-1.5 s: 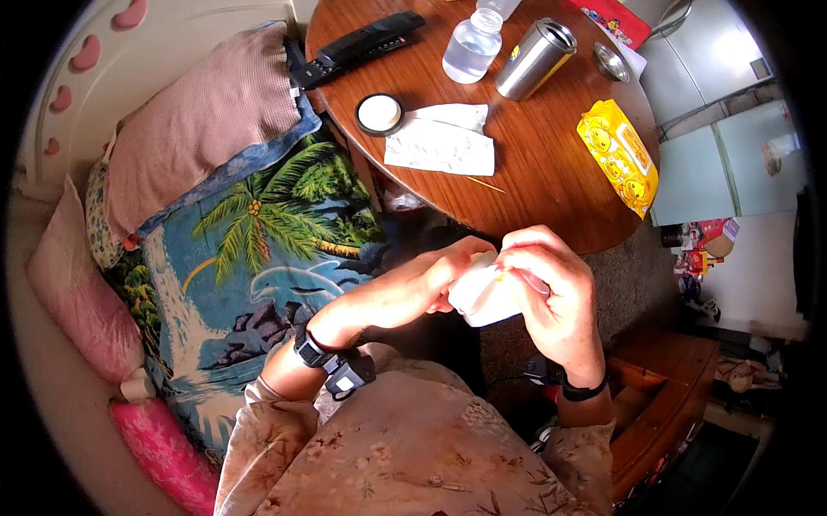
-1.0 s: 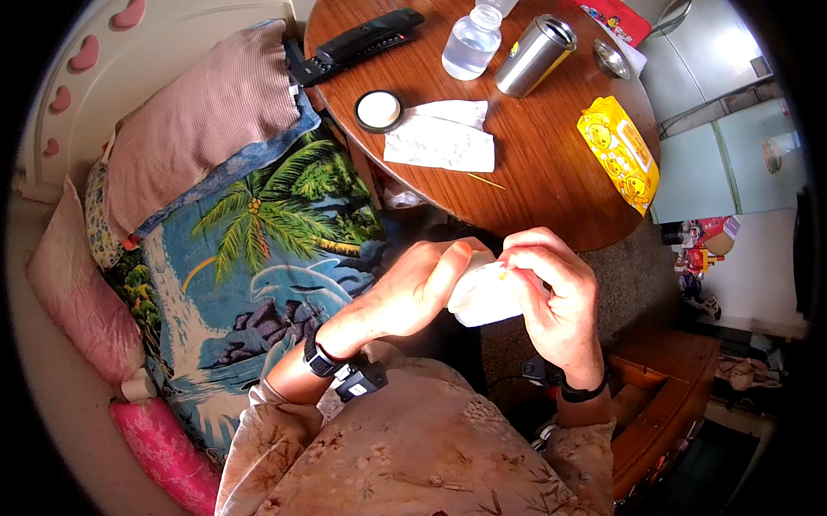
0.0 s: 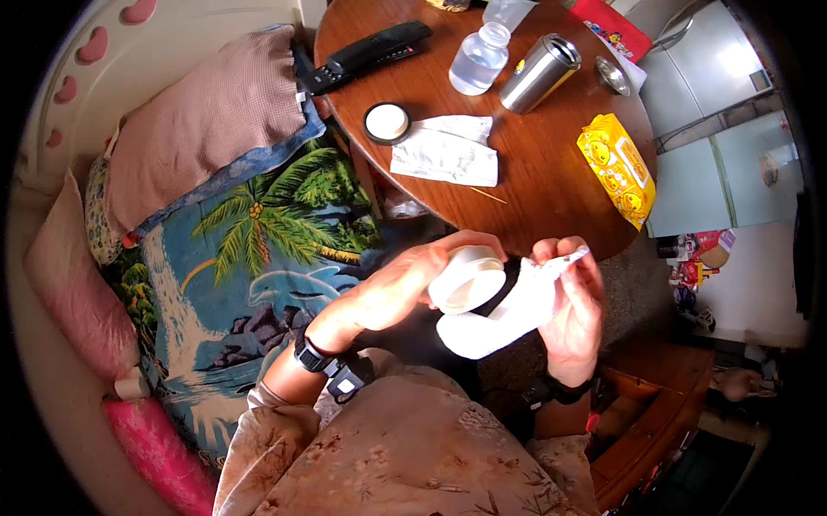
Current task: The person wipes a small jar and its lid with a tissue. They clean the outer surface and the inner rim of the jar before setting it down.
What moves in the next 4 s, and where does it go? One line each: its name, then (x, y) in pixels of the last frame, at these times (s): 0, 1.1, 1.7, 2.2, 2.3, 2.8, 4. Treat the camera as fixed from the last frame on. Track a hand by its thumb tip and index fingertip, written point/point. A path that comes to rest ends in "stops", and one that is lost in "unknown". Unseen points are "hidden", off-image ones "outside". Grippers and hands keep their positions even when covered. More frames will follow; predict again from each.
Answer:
white tissue: (512, 307) (510, 292) (548, 270) (521, 257) (519, 260) (518, 249) (517, 235)
left hand: (447, 240)/(494, 244) (423, 253)/(488, 245) (441, 259)/(487, 246) (456, 268)/(491, 255) (455, 266)/(492, 255) (472, 260)/(499, 268) (464, 242)/(473, 264)
right hand: (573, 263)/(560, 245) (526, 305)/(519, 264) (544, 286)/(561, 254) (534, 278)/(526, 241) (537, 283)/(527, 235) (512, 278)/(521, 258) (501, 260)/(510, 250)

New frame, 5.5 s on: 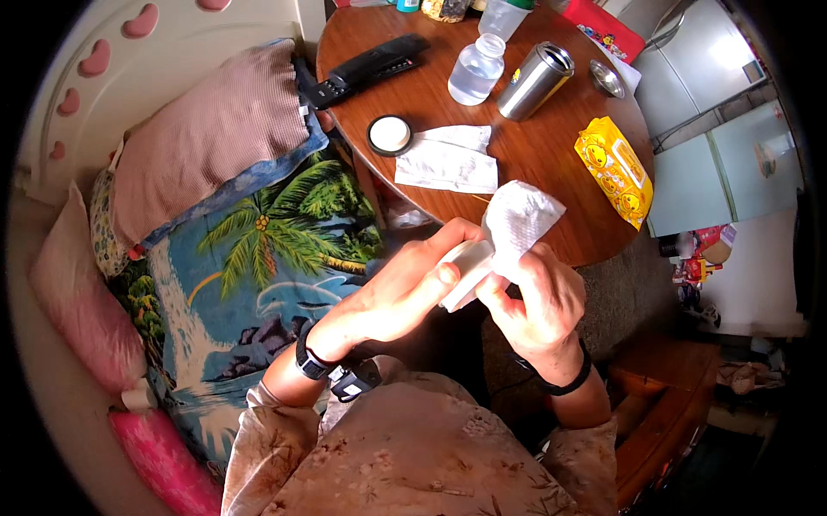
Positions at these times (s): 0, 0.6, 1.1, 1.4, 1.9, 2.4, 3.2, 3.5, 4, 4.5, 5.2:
white round plastic thermos lid: (465, 270) (472, 249) (478, 271) (466, 261) (471, 254) (468, 260) (466, 256) (464, 246) (461, 252) (425, 222) (401, 209)
white tissue: (518, 224) (530, 213) (440, 342) (526, 214) (443, 327) (433, 333) (432, 328) (448, 311) (488, 242) (463, 322) (501, 312)
left hand: (460, 264)/(480, 237) (472, 271)/(473, 216) (482, 281)/(477, 224) (471, 267)/(479, 220) (482, 284)/(470, 210) (476, 267)/(468, 216) (470, 264)/(466, 210) (464, 267)/(468, 206) (471, 253)/(462, 215) (410, 206)/(434, 179) (354, 176)/(434, 189)
right hand: (490, 258)/(505, 252) (501, 241)/(510, 236) (468, 260)/(485, 250) (489, 250)/(505, 240) (474, 248)/(488, 234) (465, 250)/(477, 234) (459, 249)/(466, 243) (468, 240)/(479, 234) (459, 249)/(472, 237) (461, 280)/(440, 274) (540, 300)/(502, 268)

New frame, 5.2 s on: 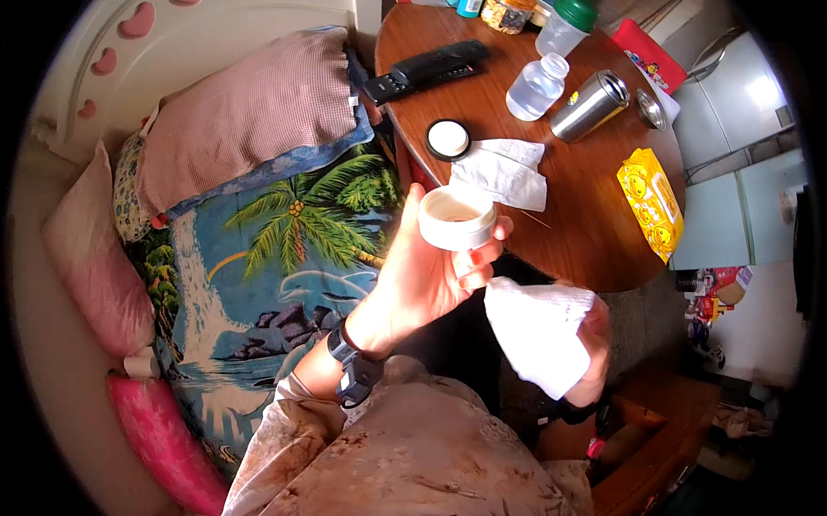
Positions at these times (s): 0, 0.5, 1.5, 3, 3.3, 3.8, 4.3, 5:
white round plastic thermos lid: (456, 217) (478, 250) (500, 292) (512, 272) (512, 273) (513, 274) (512, 279) (518, 295)
white tissue: (539, 329) (551, 288) (537, 286) (523, 292) (528, 292) (517, 312) (516, 316) (521, 335)
left hand: (411, 177)/(492, 201) (403, 194)/(516, 243) (466, 235)/(519, 263) (500, 264)/(519, 246) (505, 281)/(520, 242) (515, 301)/(517, 233) (517, 321)/(527, 229) (511, 339)/(530, 252)
right hand: (579, 322)/(544, 286) (579, 291)/(590, 273) (566, 283)/(569, 276) (513, 302)/(520, 291) (518, 305)/(525, 296) (526, 297)/(532, 290) (524, 298)/(532, 290) (526, 319)/(532, 311)

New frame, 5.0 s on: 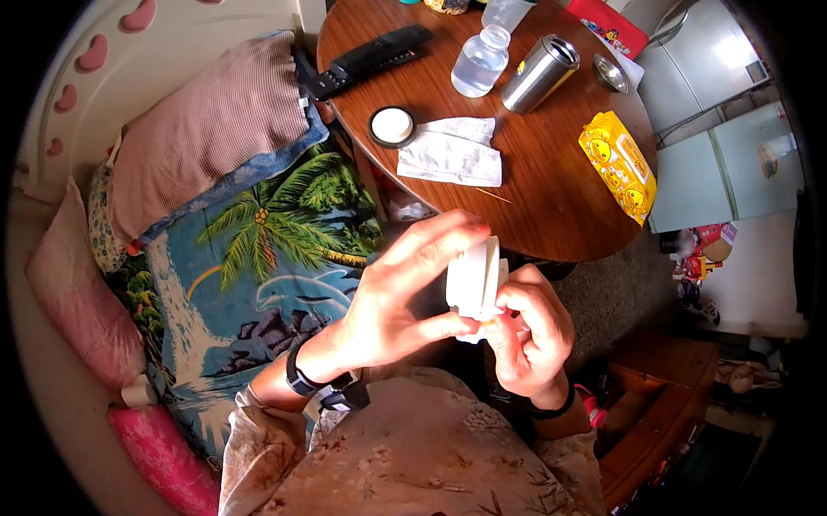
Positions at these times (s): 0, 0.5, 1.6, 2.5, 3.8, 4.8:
white round plastic thermos lid: (474, 276) (476, 273) (459, 256) (466, 281) (459, 270) (448, 254)
white tissue: (483, 317) (477, 320) (473, 307) (520, 305) (476, 228) (512, 315)
left hand: (475, 322)/(480, 230) (471, 306)/(484, 236) (447, 291)/(484, 249) (430, 264)/(488, 246) (438, 227)/(472, 244) (395, 210)/(470, 214)
right hand: (487, 300)/(492, 291) (491, 289)/(493, 282) (494, 259)/(478, 268) (516, 320)/(531, 305) (482, 239)/(487, 228) (555, 286)/(537, 266)

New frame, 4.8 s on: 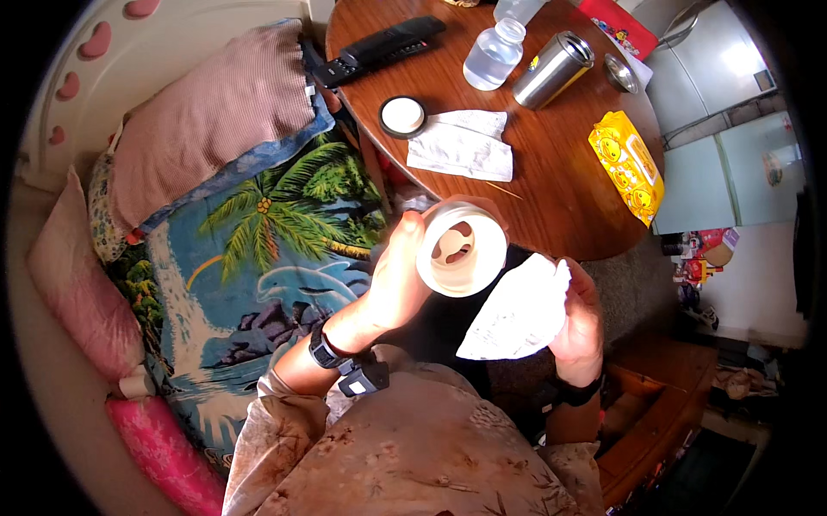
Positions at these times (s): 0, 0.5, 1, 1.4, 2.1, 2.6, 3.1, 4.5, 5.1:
white round plastic thermos lid: (460, 249) (457, 261) (464, 270) (443, 250) (491, 304) (481, 288) (483, 268) (511, 266) (524, 313)
white tissue: (521, 312) (537, 306) (549, 311) (542, 305) (541, 274) (547, 279) (567, 277) (529, 344) (547, 368)
left hand: (408, 202)/(482, 208) (411, 183)/(511, 259) (432, 188)/(516, 277) (401, 184)/(491, 245) (478, 265)/(513, 284) (455, 219)/(512, 249) (455, 198)/(522, 258) (517, 328)/(511, 210) (507, 346)/(549, 266)
right hand: (565, 284)/(547, 263) (587, 287)/(567, 259) (598, 297)/(576, 264) (589, 288)/(571, 257) (556, 284)/(563, 257) (574, 294)/(577, 204) (557, 274)/(571, 255) (523, 300)/(503, 271) (558, 337)/(525, 313)

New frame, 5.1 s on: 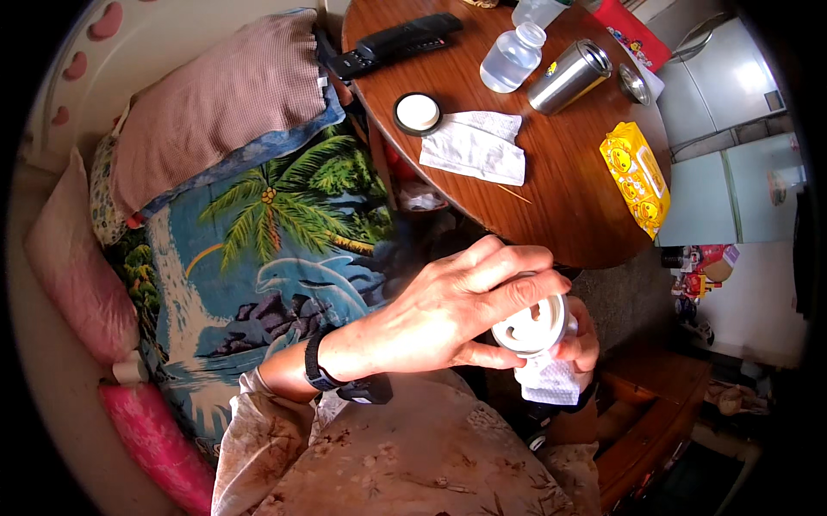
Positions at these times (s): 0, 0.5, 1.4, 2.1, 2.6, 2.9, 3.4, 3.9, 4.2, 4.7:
white round plastic thermos lid: (530, 319) (469, 247) (496, 287) (482, 259) (475, 271) (491, 280) (497, 269) (486, 263) (483, 254) (481, 254)
white tissue: (549, 374) (551, 332) (576, 308) (592, 308) (601, 307) (596, 310) (501, 282) (489, 293) (484, 278) (481, 280)
left hand: (510, 350)/(558, 273) (450, 268)/(487, 202) (462, 230)/(531, 268) (475, 242)/(496, 228) (422, 188)/(524, 265) (440, 202)/(539, 274) (470, 237)/(519, 231) (453, 240)/(503, 225) (448, 227)/(500, 208) (443, 218)/(496, 218)
right hand: (562, 344)/(531, 318) (572, 309)/(547, 281) (577, 307)/(581, 282) (492, 274)/(494, 265) (621, 282)/(605, 265) (615, 296)/(609, 259) (514, 280)/(511, 247) (485, 294)/(487, 271) (447, 324)/(487, 250) (452, 316)/(493, 255)

